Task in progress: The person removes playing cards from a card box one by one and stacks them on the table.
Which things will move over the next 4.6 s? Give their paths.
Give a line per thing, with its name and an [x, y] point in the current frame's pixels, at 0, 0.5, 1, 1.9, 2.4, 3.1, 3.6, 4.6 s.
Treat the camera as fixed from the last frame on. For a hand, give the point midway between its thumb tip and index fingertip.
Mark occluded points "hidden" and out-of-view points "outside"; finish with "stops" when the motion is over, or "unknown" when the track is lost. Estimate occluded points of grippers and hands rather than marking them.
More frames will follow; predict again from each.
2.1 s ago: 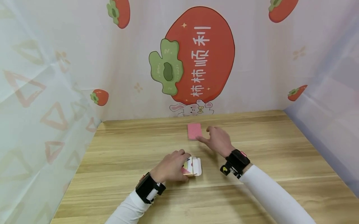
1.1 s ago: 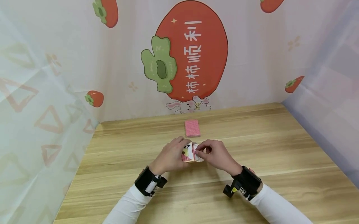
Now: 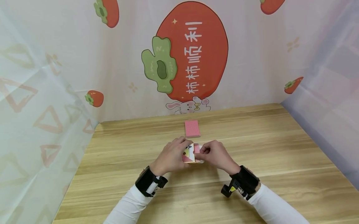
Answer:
pink-backed playing card: [197, 151] [198, 152] [202, 152] [201, 154] [202, 154] [210, 143] [204, 132] [193, 125]
left hand: [189, 156] [187, 156] [186, 156] [186, 157] [185, 157] [183, 158] [184, 159] [185, 163]
right hand: [195, 158] [199, 156] [206, 156] [198, 160] [200, 160] [209, 149] [204, 138] [192, 131]

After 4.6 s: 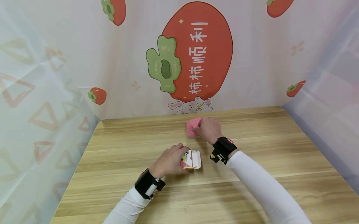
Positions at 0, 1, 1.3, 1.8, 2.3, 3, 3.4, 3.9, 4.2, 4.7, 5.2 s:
playing card box: [189, 160] [187, 161] [187, 160] [186, 160] [186, 161] [185, 161] [185, 161] [186, 161] [186, 160] [189, 158] [189, 153]
right hand: [194, 132] [189, 130] [188, 130] [187, 130] [187, 130] [187, 130] [188, 131] [188, 130] [191, 129] [190, 144] [193, 154]

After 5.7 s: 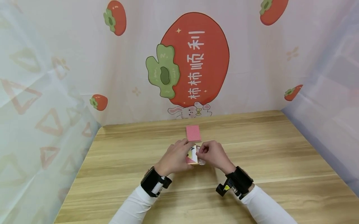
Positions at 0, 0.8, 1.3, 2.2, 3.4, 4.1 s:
pink-backed playing card: hidden [200, 154] [202, 153] [202, 156] [209, 152] [205, 137]
left hand: [193, 157] [192, 156] [190, 155] [189, 157] [185, 157] [184, 162]
right hand: [196, 156] [198, 157] [205, 155] [198, 163] [209, 158] [202, 142]

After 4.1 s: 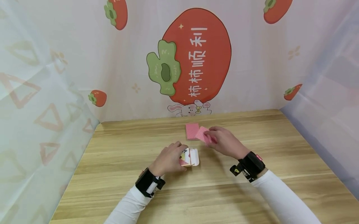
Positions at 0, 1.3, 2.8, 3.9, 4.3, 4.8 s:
playing card box: [187, 157] [194, 170] [192, 171] stops
pink-backed playing card: [206, 136] [193, 128] [189, 128] stops
left hand: [185, 160] [191, 172] [189, 173] stops
right hand: [203, 140] [189, 131] [186, 133] stops

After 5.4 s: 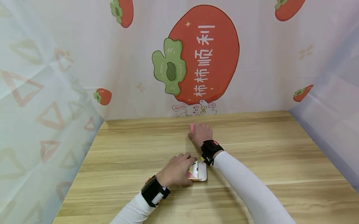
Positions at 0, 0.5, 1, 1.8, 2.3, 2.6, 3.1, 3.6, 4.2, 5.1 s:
playing card box: [195, 170] [195, 169] [195, 161] [197, 154] [199, 153] [199, 154] [196, 153] [195, 155] stops
pink-backed playing card: hidden hidden hidden hidden [207, 153] [209, 154] [211, 153] [211, 155] [209, 156] [216, 150]
left hand: [191, 173] [191, 171] [192, 164] [199, 154] [200, 154] [199, 154] [197, 154] [195, 157] [194, 158] [190, 158]
right hand: [190, 135] [195, 134] [201, 143] [202, 159] [205, 159] [207, 159] [215, 158] [209, 159] [205, 163] [215, 156]

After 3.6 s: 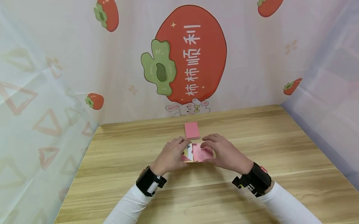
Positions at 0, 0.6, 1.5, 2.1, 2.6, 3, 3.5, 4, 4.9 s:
playing card box: [188, 153] [187, 154] [186, 154] [188, 159] [195, 169] [200, 179] [201, 185] stops
pink-backed playing card: [203, 152] [201, 154] [208, 148] [205, 136] [195, 128] [191, 128] [189, 128] [187, 128] [186, 127]
left hand: [188, 156] [187, 156] [183, 157] [186, 162] [193, 172] [198, 182] [197, 188] stops
right hand: [201, 156] [198, 161] [207, 154] [204, 143] [195, 136] [192, 133] [188, 133] [186, 132] [185, 133]

